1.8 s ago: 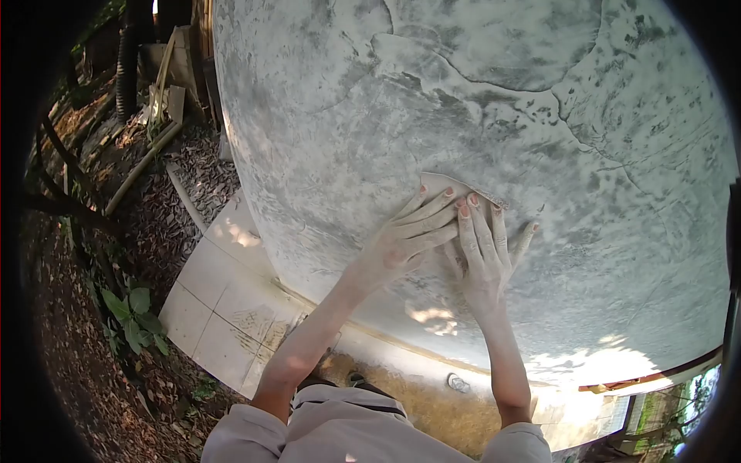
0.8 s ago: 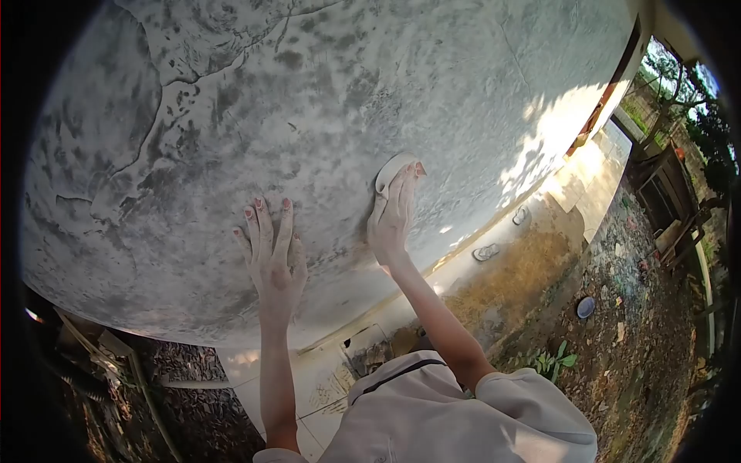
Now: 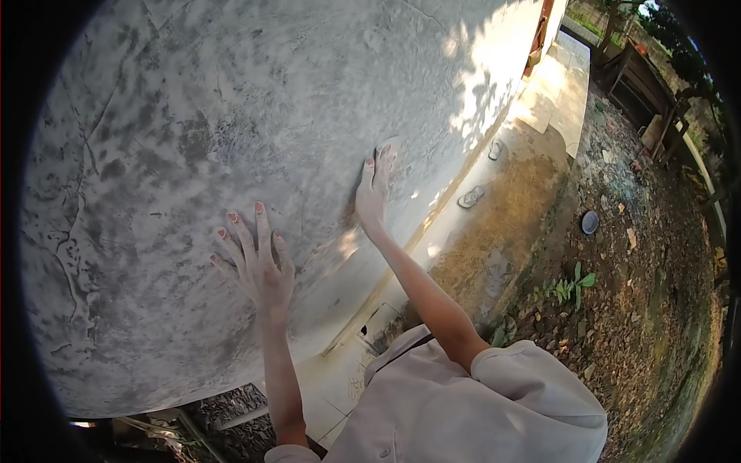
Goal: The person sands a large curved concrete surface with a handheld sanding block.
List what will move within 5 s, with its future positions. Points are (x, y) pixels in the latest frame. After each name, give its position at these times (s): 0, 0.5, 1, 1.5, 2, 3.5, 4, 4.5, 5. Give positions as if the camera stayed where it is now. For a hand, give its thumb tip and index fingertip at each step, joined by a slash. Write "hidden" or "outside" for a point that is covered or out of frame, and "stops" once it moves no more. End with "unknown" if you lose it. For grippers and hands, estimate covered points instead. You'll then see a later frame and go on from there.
dusty white sanding pad: (386, 157) (412, 148) (422, 154) (422, 165) (402, 204) (368, 260) (369, 259) (370, 258) (378, 252)
left hand: (274, 233)/(259, 205) (305, 210)/(300, 180) (323, 200)/(323, 170) (347, 206)/(351, 177) (363, 232)/(374, 207) (371, 246)/(384, 226) (372, 247)/(384, 227) (370, 250)/(383, 230) (365, 248)/(383, 231)
right hand: (367, 161)/(388, 147) (405, 143)/(415, 141) (418, 147)/(423, 145) (417, 161)/(420, 163) (399, 204)/(404, 202) (357, 261)/(369, 255) (359, 259)/(370, 256) (362, 257)/(372, 256) (371, 251)/(378, 251)

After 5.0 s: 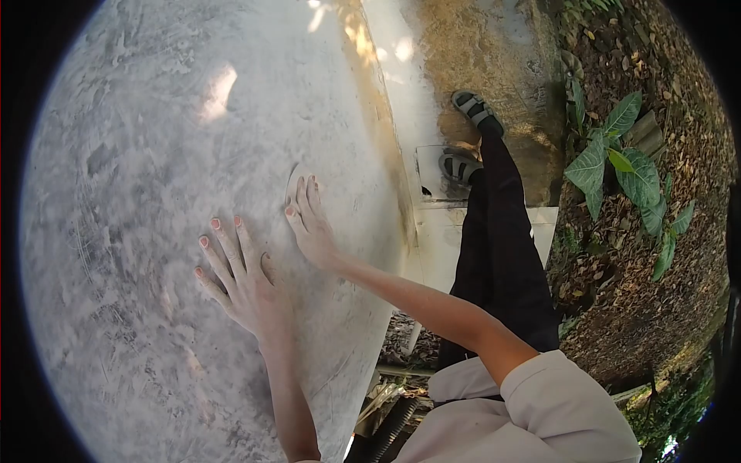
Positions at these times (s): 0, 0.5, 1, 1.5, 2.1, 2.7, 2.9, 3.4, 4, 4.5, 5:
dusty white sanding pad: (303, 190) (314, 156) (311, 117) (305, 81) (295, 64) (289, 67) (287, 150) (263, 125) (269, 138) (262, 93) (263, 84)
left hand: (259, 259)/(237, 218) (265, 250)/(242, 211) (269, 240)/(250, 202) (265, 228)/(248, 183) (247, 174)/(235, 127) (249, 177)/(239, 128) (249, 160)/(240, 112) (242, 143)/(235, 93) (215, 128)/(210, 83) (216, 129)/(213, 84) (219, 144)/(216, 94)
right hand: (288, 211)/(305, 182) (299, 168)/(315, 149) (298, 121)/(315, 111) (291, 87)/(306, 80) (282, 66)/(297, 58) (272, 75)/(290, 59) (276, 161)/(289, 129) (250, 140)/(264, 110) (255, 153)/(267, 123) (244, 115)/(257, 89) (249, 106)/(260, 80)

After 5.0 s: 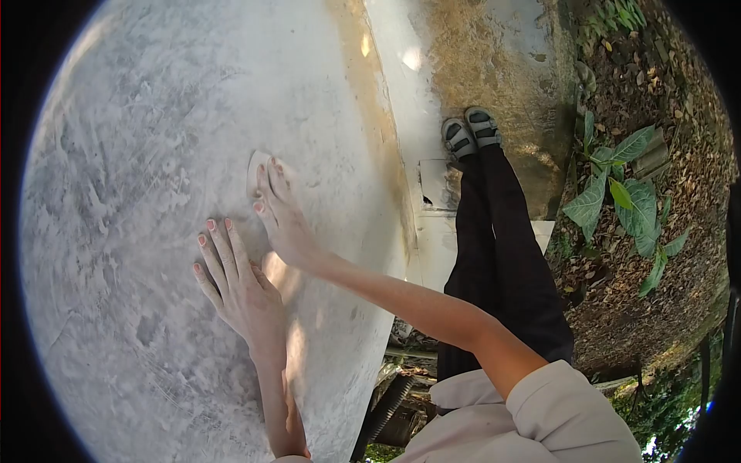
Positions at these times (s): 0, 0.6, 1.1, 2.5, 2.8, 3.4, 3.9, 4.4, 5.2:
dusty white sanding pad: (269, 176) (283, 229) (287, 200) (325, 120) (272, 175) (270, 140) (247, 127) (224, 124) (315, 76)
right hand: (259, 206)/(264, 169) (277, 247)/(279, 211) (271, 225)/(280, 191) (316, 121)/(323, 110) (263, 193)/(269, 163) (262, 165)/(265, 132) (239, 149)/(243, 116) (220, 149)/(223, 113) (305, 71)/(314, 66)

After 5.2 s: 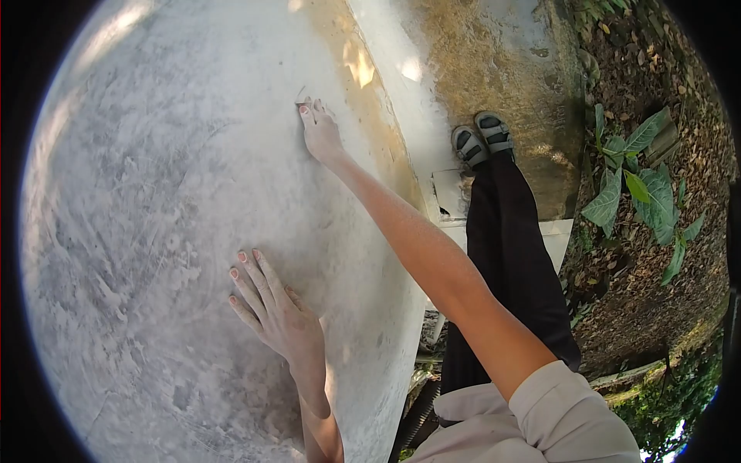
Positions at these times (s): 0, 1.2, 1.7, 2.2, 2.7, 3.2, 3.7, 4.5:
dusty white sanding pad: (313, 109) (331, 135) (346, 145) (357, 176) (352, 198) (297, 187) (284, 210) (271, 91)
left hand: (281, 292)/(256, 254) (284, 272)/(258, 232) unknown
right hand: (300, 106)/(310, 97) (315, 145)/(321, 131) (335, 148)/(340, 139) (349, 182)/(353, 171) (345, 207)/(349, 192) (293, 211)/(294, 178) (281, 239)/(276, 199) (258, 102)/(266, 80)

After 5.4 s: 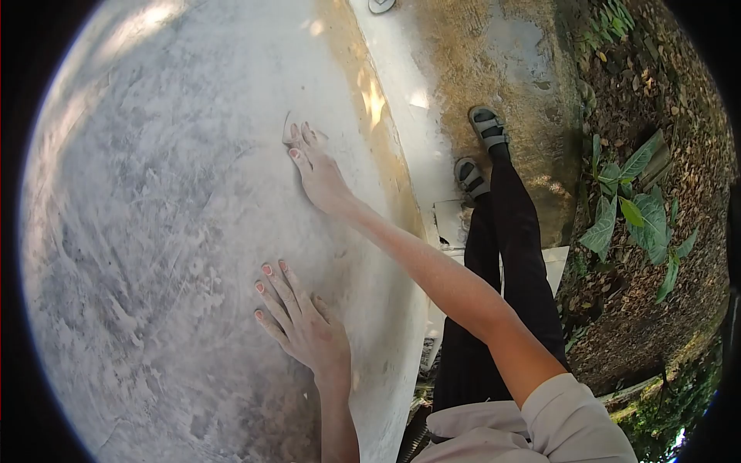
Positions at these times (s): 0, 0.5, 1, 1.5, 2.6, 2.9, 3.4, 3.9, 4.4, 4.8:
dusty white sanding pad: (302, 134) (286, 133) (287, 145) (287, 163) (325, 119) (285, 143) (288, 141) (276, 104) (268, 99) (308, 61)
right hand: (293, 150)/(296, 124) (277, 156)/(280, 128) (283, 170)/(280, 139) (287, 186)/(285, 159) (319, 130)/(321, 117) (282, 159)/(290, 137) (281, 165)/(285, 140) (265, 123)/(270, 106) (256, 121)/(265, 98) (295, 57)/(304, 55)

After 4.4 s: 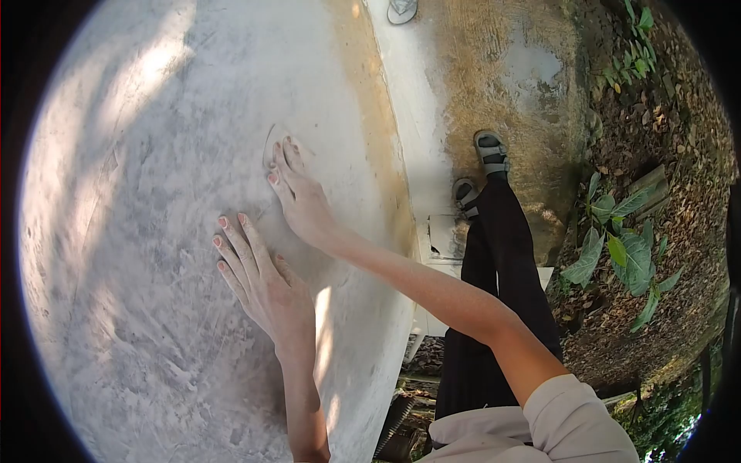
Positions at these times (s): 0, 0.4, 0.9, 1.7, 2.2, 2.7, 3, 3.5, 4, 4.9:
dusty white sanding pad: (284, 150) (322, 93) (300, 76) (281, 151) (312, 202) (284, 194) (339, 149) (352, 159) (368, 210) (355, 237)
right hand: (273, 177)/(280, 146) (309, 90)/(318, 83) (286, 80)/(297, 66) (271, 180)/(272, 146) (306, 214)/(306, 184) (286, 213)/(282, 181) (329, 159)/(334, 146) (346, 164)/(349, 152) (363, 215)/(366, 205) (351, 247)/(351, 233)

